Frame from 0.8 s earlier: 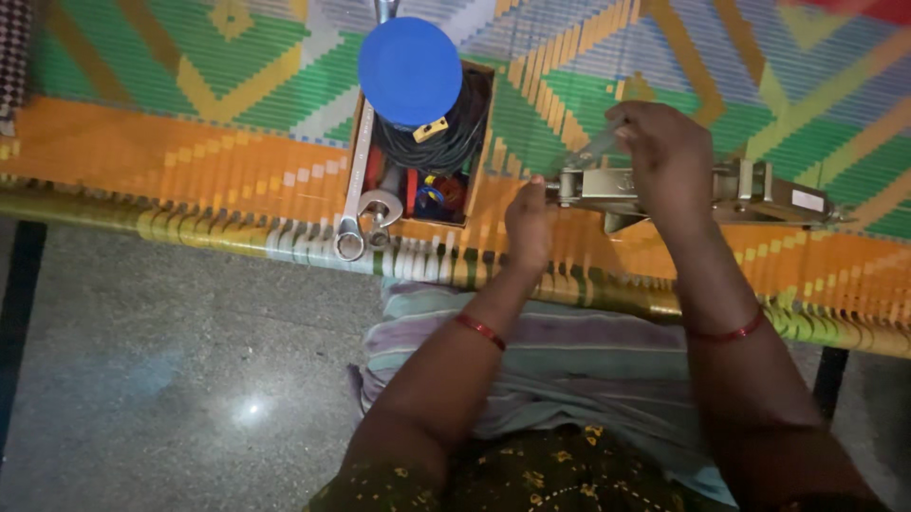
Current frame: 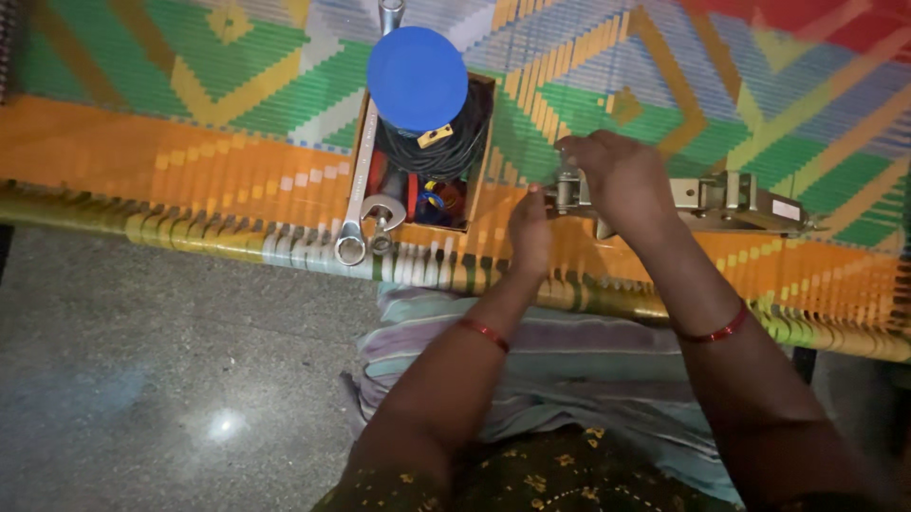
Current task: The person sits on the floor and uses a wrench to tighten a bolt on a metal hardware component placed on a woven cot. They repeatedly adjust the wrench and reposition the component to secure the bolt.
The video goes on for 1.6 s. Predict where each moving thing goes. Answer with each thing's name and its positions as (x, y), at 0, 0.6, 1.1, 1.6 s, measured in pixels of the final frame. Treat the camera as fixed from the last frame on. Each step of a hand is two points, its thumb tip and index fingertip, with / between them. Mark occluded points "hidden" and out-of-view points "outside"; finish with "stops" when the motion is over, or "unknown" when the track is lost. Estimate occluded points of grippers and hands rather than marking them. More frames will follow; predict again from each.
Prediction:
small metal wrench: (568, 156) (552, 169) (546, 169) (574, 156)
left hand: (534, 187)/(557, 199) (566, 190)/(565, 192) (582, 198)/(569, 185) (570, 194)/(560, 183)
right hand: (579, 160)/(564, 145) (563, 195)/(554, 167) (549, 196)/(551, 167) (584, 185)/(578, 156)

